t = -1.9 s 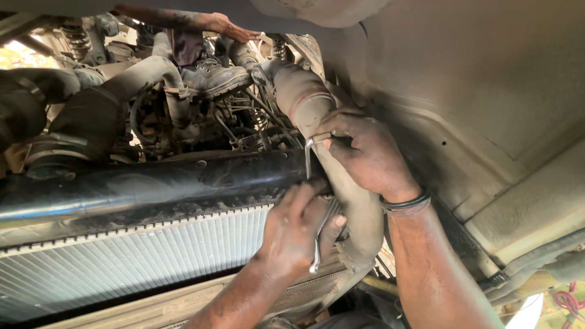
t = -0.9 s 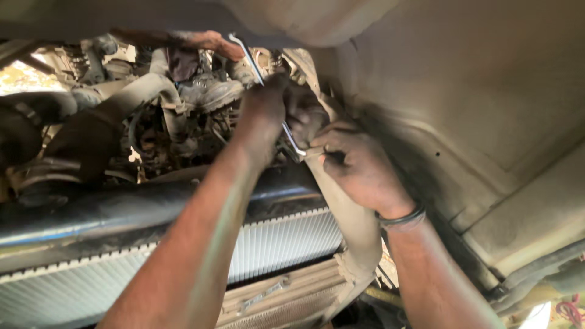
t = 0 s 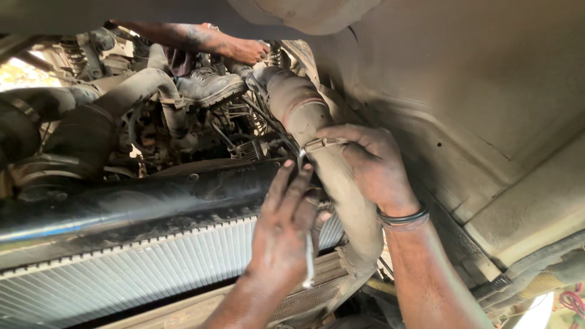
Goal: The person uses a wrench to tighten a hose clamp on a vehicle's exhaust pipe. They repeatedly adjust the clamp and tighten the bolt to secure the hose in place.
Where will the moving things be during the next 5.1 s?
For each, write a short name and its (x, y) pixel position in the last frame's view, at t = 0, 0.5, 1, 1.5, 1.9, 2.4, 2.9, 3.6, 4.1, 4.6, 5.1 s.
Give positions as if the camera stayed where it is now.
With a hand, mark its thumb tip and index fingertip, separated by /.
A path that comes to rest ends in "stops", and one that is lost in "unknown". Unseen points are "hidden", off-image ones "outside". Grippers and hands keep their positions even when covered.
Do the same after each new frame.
long silver offset ring wrench: (305, 219) (299, 212) (296, 212) (290, 212) (285, 199) (295, 186) (299, 198) (280, 67) (284, 73) (282, 72) (286, 75)
metal hose clamp: (319, 143) (317, 143) (317, 141) (315, 143) (309, 132) (323, 130) (320, 134) stops
left hand: (325, 208)/(315, 192) (314, 204)/(303, 186) (302, 206)/(302, 183) (297, 209)/(297, 184) (288, 200)/(289, 179) (307, 187)/(305, 161) (301, 183)/(300, 165) (299, 69)/(300, 89) (305, 68)/(301, 99) (307, 67)/(303, 98) (311, 76)/(306, 104)
right hand: (343, 150)/(323, 136) (347, 151)/(323, 132) (345, 147)/(323, 131) (341, 146)/(320, 131) (338, 140)/(326, 123) (334, 132)/(326, 123) (338, 136)/(331, 125) stops

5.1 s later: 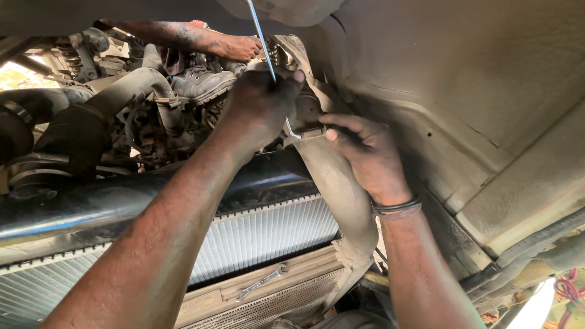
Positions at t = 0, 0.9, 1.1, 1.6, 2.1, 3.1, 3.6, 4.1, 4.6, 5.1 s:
long silver offset ring wrench: (272, 71) (258, 110) (260, 133) (261, 156) (264, 180) (265, 74) (271, 103) (275, 95) (280, 98) (276, 93)
left hand: (297, 72)/(294, 99) (277, 114)/(275, 126) (278, 137)/(280, 131) (276, 178)/(277, 147) (285, 208)/(279, 168) (255, 36)/(269, 57) (282, 86)/(275, 82) (285, 101)/(280, 109) (294, 129)/(289, 127) (292, 130)/(295, 125)
right hand: (326, 134)/(320, 120) (333, 136)/(328, 126) (333, 136)/(328, 127) (334, 136)/(328, 125) (336, 139)/(330, 128) (339, 144)/(331, 128) (341, 144)/(333, 127) (341, 141)/(332, 125) (342, 143)/(336, 127) (345, 143)/(334, 126)

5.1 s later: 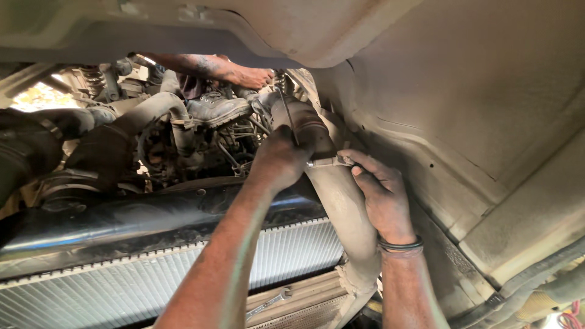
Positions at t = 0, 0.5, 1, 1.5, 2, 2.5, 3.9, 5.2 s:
long silver offset ring wrench: (290, 121) (290, 121) (296, 136) (251, 159) (287, 221) (304, 220) (301, 122) (291, 129)
left hand: (303, 155)/(306, 150) (305, 140)/(303, 145) (300, 138)/(296, 132) (277, 150)/(276, 168) (295, 204)/(290, 177) (314, 208)/(305, 177) (316, 130)/(309, 131) (302, 137)/(302, 142)
right hand: (354, 170)/(344, 154) (352, 169)/(343, 152) (340, 160)/(336, 153) (342, 159)/(337, 154) (343, 158)/(338, 152) (337, 156)/(334, 145) (327, 167)/(322, 160) (330, 164)/(320, 155)

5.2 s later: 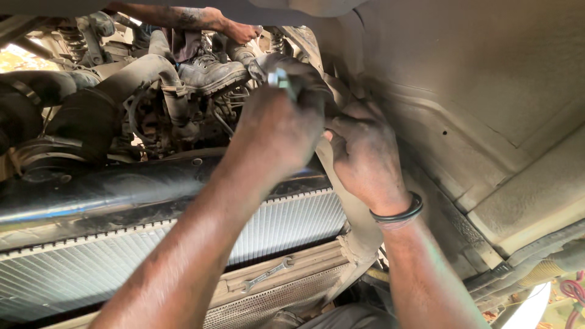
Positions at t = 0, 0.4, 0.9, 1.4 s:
long silver offset ring wrench: (291, 94) (289, 155) (318, 196) (310, 196)
metal hose clamp: hidden (324, 134) (309, 132) (313, 131)
left hand: (303, 103)/(304, 109) (309, 134)/(307, 145) (326, 197)/(318, 175) (318, 197)/(315, 174)

